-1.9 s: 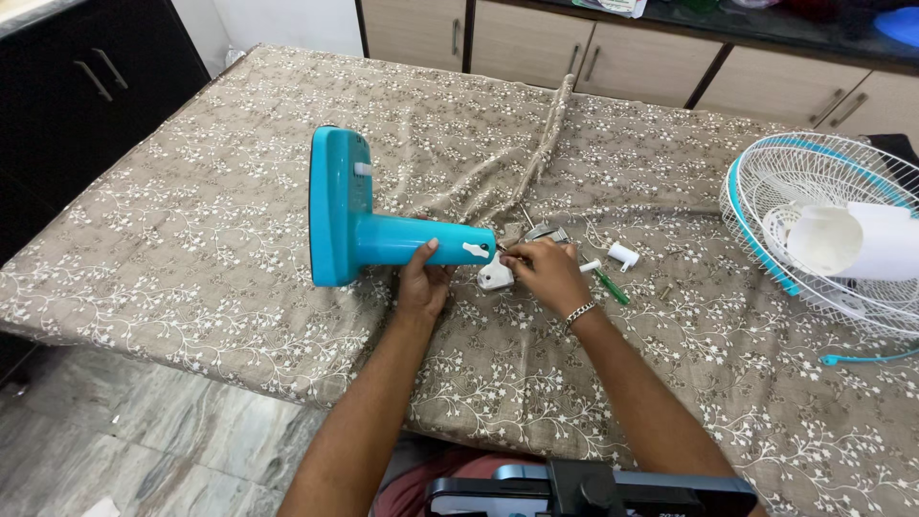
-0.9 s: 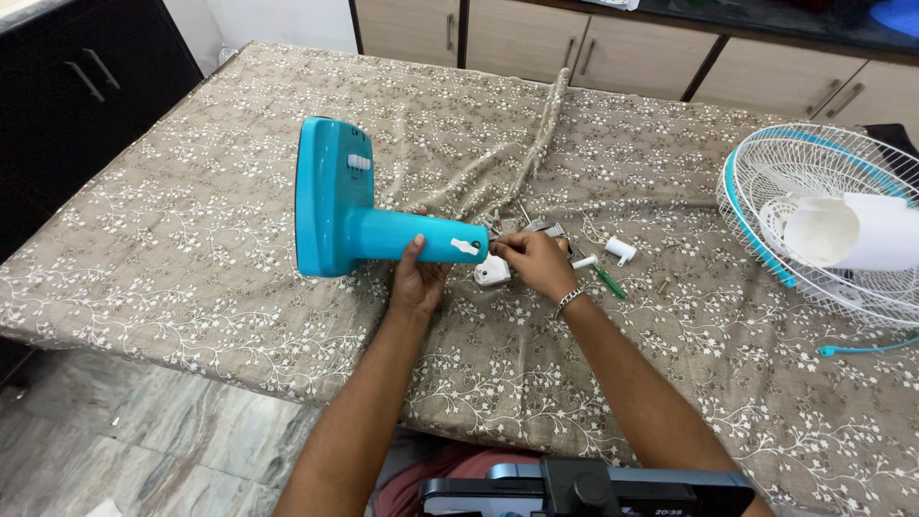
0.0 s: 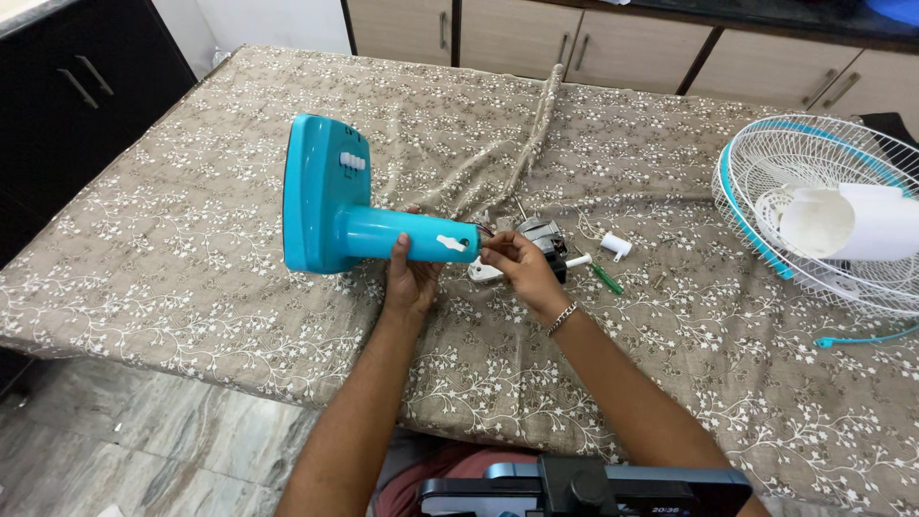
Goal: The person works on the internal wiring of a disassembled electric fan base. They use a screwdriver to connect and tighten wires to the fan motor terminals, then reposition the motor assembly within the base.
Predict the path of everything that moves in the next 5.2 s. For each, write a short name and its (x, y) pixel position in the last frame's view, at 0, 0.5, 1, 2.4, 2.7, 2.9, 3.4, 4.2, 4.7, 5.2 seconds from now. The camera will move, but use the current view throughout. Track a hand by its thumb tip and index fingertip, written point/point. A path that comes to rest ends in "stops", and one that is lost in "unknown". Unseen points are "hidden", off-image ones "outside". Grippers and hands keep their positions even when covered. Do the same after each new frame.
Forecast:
left hand: (404, 235)/(413, 212) (416, 239)/(420, 213) (420, 240)/(406, 210) (421, 235)/(414, 213) (425, 239)/(414, 213) (423, 239)/(407, 214) (425, 238)/(411, 213) (419, 238)/(413, 214) (417, 238)/(413, 215) (430, 240)/(429, 224)
right hand: (485, 254)/(486, 247) (485, 248)/(492, 246) (491, 248)/(499, 248) (465, 262)/(465, 238) (459, 255)/(470, 236) (463, 252)/(482, 239) (464, 253)/(496, 257) (528, 242)/(543, 215) (537, 244)/(557, 220) (545, 244)/(565, 222)

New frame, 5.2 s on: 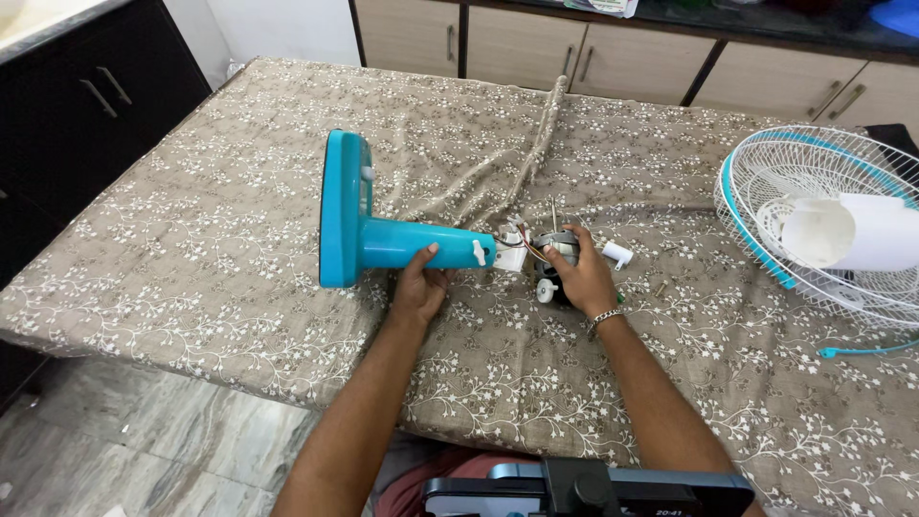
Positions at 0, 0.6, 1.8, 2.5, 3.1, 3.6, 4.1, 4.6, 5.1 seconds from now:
fan motor with white bracket and wires: (556, 258) (563, 259) (547, 257) (545, 273) stops
left hand: (433, 247)/(433, 231) (449, 243)/(449, 233) (459, 249)/(472, 235) (460, 251)/(476, 237) (453, 242)/(469, 234) (445, 242)/(464, 224) (431, 238)/(454, 225) (427, 233)/(456, 222) (430, 232)/(445, 217)
right hand: (547, 251)/(566, 229) (550, 253)/(580, 230) (528, 265)/(547, 226) (509, 241)/(514, 236) (518, 234)/(521, 224) (511, 249)/(516, 231) (510, 263)/(510, 255) (506, 259)/(508, 249) (501, 278)/(493, 269)

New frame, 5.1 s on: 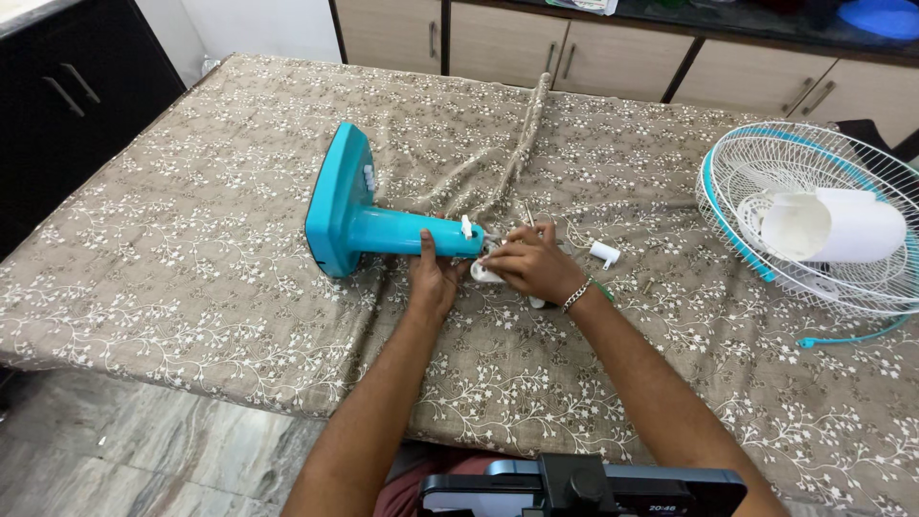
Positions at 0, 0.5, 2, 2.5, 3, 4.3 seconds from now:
left hand: (420, 232)/(434, 215) (454, 241)/(439, 221) (451, 242)/(444, 228) (458, 238)/(479, 228) (462, 245)/(479, 228) (460, 240)/(468, 227)
right hand: (492, 277)/(484, 267) (484, 264)/(491, 255) (532, 242)/(560, 230) (530, 250)/(550, 234) (506, 255)/(515, 244) (501, 273)/(503, 261)

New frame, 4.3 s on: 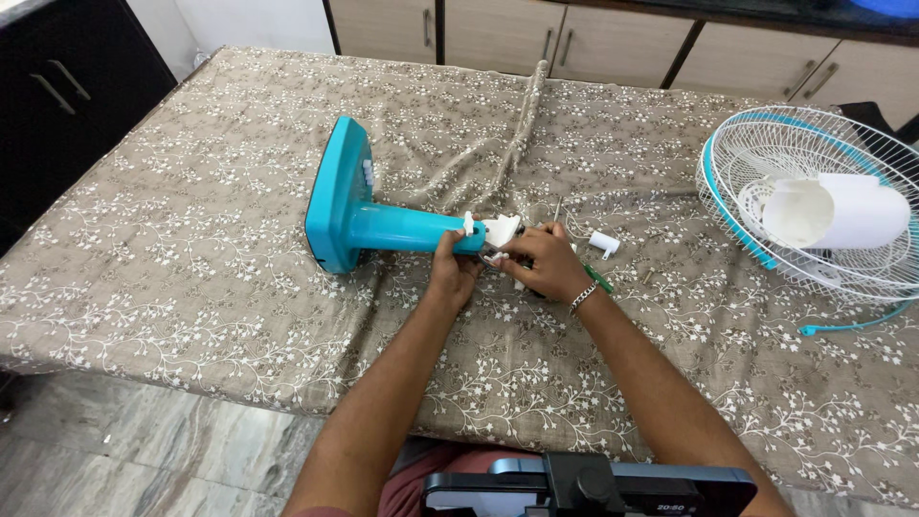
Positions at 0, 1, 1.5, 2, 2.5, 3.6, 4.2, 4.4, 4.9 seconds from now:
turquoise fan base: (368, 221) (383, 201) (378, 214) (377, 223) (377, 214) (382, 230) stops
left hand: (459, 234)/(466, 221) (474, 236)/(482, 231) (468, 241)/(481, 236) (468, 248)/(480, 241) (467, 248)/(476, 241) (474, 258)/(485, 238) stops
right hand: (500, 268)/(502, 255) (519, 231)/(523, 225) (501, 251)/(517, 225) (485, 289)/(499, 264) (494, 268)/(509, 247) (514, 250)/(523, 223) (528, 240)/(533, 240) (555, 228)/(554, 232) (649, 267)/(668, 270)

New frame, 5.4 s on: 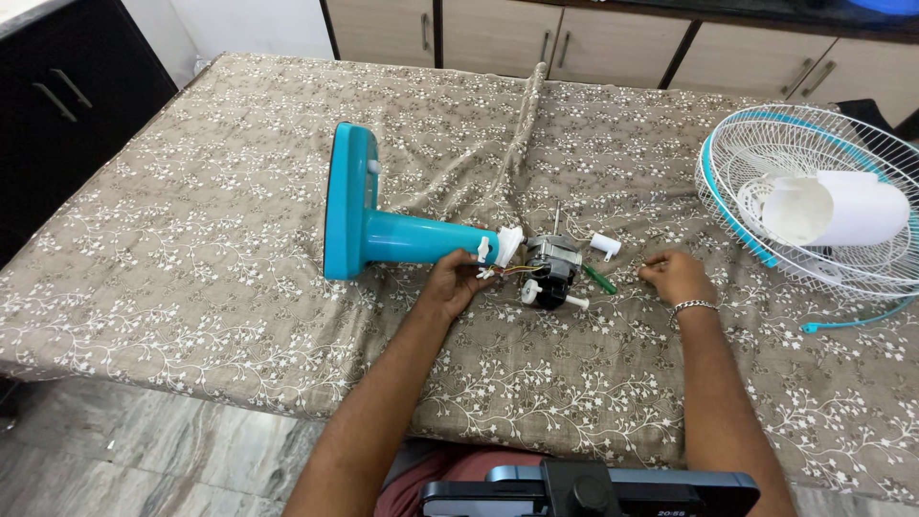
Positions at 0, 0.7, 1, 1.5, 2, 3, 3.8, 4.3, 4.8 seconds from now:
turquoise fan base: (379, 230) (383, 223) (384, 213) stops
green screwdriver: (599, 277) hidden hidden hidden hidden (595, 245) (530, 262) (532, 254) (504, 265)
small metal bolt: (645, 269) (552, 245) (535, 244) (527, 240) (524, 241) (476, 249) (489, 264) (493, 270) (458, 259)
left hand: (472, 259)/(481, 238) (470, 254)/(473, 250) (471, 254)/(474, 250) (498, 284)/(493, 273) (511, 250)/(514, 234) (470, 254)/(461, 248) (493, 279)/(493, 266) (498, 279)/(495, 264) (465, 259)/(457, 255)
right hand: (640, 274)/(649, 267) (554, 251)/(553, 247) (542, 253)/(544, 243) (541, 246)/(544, 238) (552, 246)/(550, 241) (573, 241)/(569, 253) (502, 272)/(503, 269) (507, 270)/(506, 270) (496, 268)/(490, 258)

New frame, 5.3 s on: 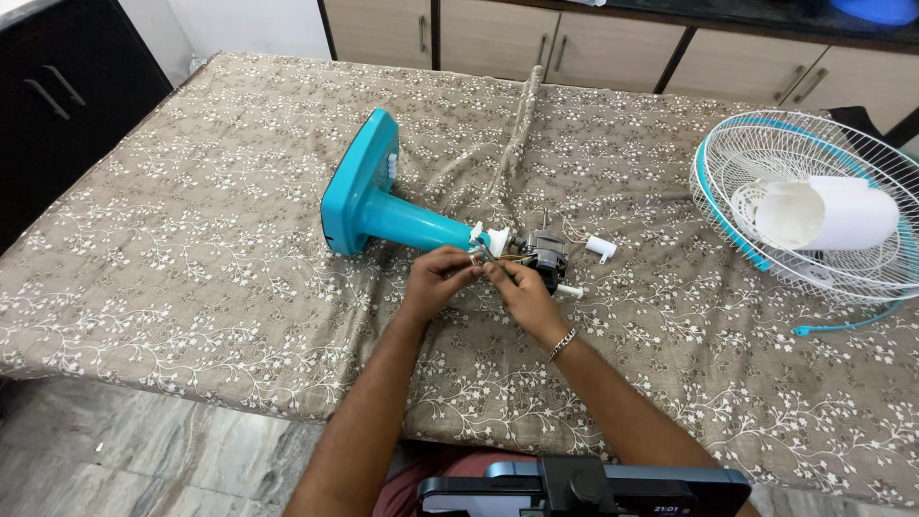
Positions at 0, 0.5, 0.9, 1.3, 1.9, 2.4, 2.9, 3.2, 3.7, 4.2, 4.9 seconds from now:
green screwdriver: (495, 266) (476, 241) (500, 219) (505, 245) (501, 252) (483, 260) (477, 258) (484, 262) (488, 259) stops
small metal bolt: (474, 263) (433, 223) (447, 199) (440, 219) (444, 227) (438, 233) stops
left hand: (475, 272)/(477, 258) (430, 227)/(423, 221) (441, 198)/(443, 191) (438, 221)/(438, 205) (443, 230)/(446, 218) (442, 236)/(452, 233) stops
right hand: (491, 268)/(479, 275) (484, 248)/(478, 238) (506, 219)/(502, 215) (502, 242)/(506, 243) (497, 251)/(498, 251) (494, 256)/(473, 271) (485, 266)/(476, 263) (481, 268)/(478, 255) (486, 264)/(485, 253) (490, 264)/(496, 259) (488, 265)/(489, 248)

